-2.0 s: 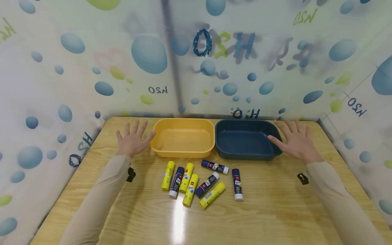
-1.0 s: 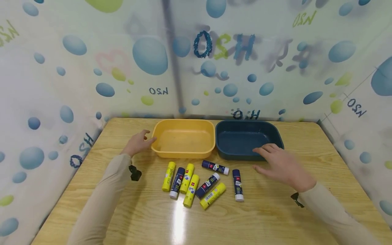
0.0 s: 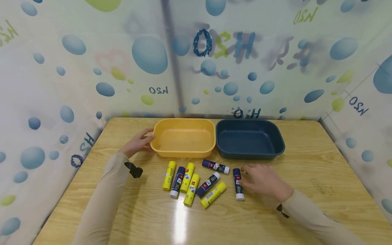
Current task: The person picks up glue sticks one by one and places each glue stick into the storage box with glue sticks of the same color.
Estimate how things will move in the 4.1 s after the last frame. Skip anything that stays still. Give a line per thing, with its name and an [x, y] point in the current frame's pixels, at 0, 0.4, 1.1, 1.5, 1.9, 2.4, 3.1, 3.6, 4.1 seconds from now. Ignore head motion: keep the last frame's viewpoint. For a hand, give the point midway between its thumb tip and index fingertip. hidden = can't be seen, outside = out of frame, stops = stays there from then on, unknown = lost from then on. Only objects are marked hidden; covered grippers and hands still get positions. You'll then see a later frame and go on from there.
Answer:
dark blue glue stick: [238, 184] [235, 184] [234, 184] [238, 183] [239, 179] [239, 167] [238, 143] [234, 135] [231, 140]
right hand: [238, 178] [236, 179] [229, 180] [231, 176] [233, 172] [232, 161] [229, 138] [225, 128] [223, 137]

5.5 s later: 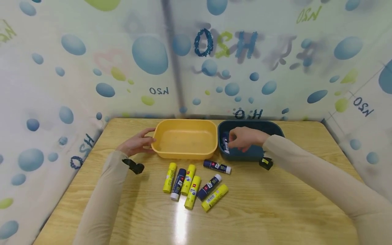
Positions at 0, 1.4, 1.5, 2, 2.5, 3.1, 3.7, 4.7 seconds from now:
dark blue glue stick: [217, 167] [213, 165] [212, 165] [209, 164] [207, 164] [207, 169] [213, 172] [228, 155]
right hand: [226, 146] [209, 169] [209, 170] [208, 169] [207, 166] [207, 171] [213, 174] [226, 156]

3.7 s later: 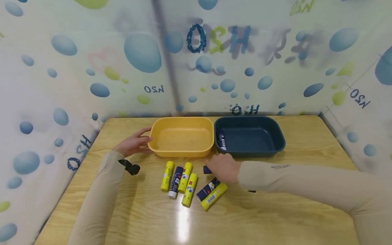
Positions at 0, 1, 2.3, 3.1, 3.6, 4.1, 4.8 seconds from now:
dark blue glue stick: [209, 169] [224, 152] [238, 138] [241, 135] [239, 135] [232, 141] [227, 141]
right hand: [209, 171] [222, 154] [235, 138] [234, 132] [233, 134] [224, 139] [221, 136]

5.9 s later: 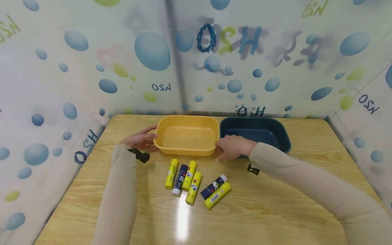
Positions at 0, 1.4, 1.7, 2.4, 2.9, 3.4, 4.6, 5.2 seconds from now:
dark blue glue stick: [214, 186] [208, 189] [208, 189] [206, 189] [206, 185] [210, 176] [224, 152] [239, 139]
right hand: [217, 158] [207, 190] [206, 189] [205, 189] [206, 187] [208, 180] [219, 156] [234, 146]

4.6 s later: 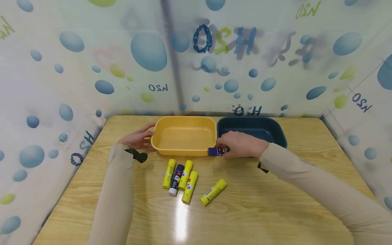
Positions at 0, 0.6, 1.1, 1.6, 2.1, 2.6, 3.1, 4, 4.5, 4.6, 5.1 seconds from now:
dark blue glue stick: [221, 151] [236, 138] [246, 136] [247, 135] [245, 138] [246, 141] [244, 141] [237, 140] stops
right hand: [216, 155] [231, 145] [239, 138] [239, 134] [238, 136] [239, 137] [239, 139] [237, 134] [238, 139] [236, 141] [234, 147]

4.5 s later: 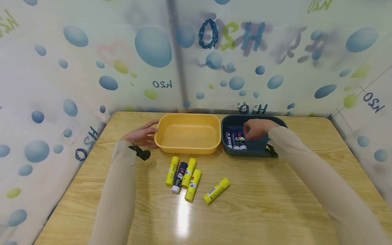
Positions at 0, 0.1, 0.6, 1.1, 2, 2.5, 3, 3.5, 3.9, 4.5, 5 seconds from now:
yellow glue stick: [217, 191] [217, 191] [217, 191] [217, 191] [217, 191] [217, 191] [216, 191] [214, 194] [212, 196] [210, 197] [211, 192]
right hand: [242, 138] [241, 140] [239, 146] [241, 150] [234, 164] [225, 177] [217, 189] [212, 196] [210, 195] [208, 195] [208, 190]

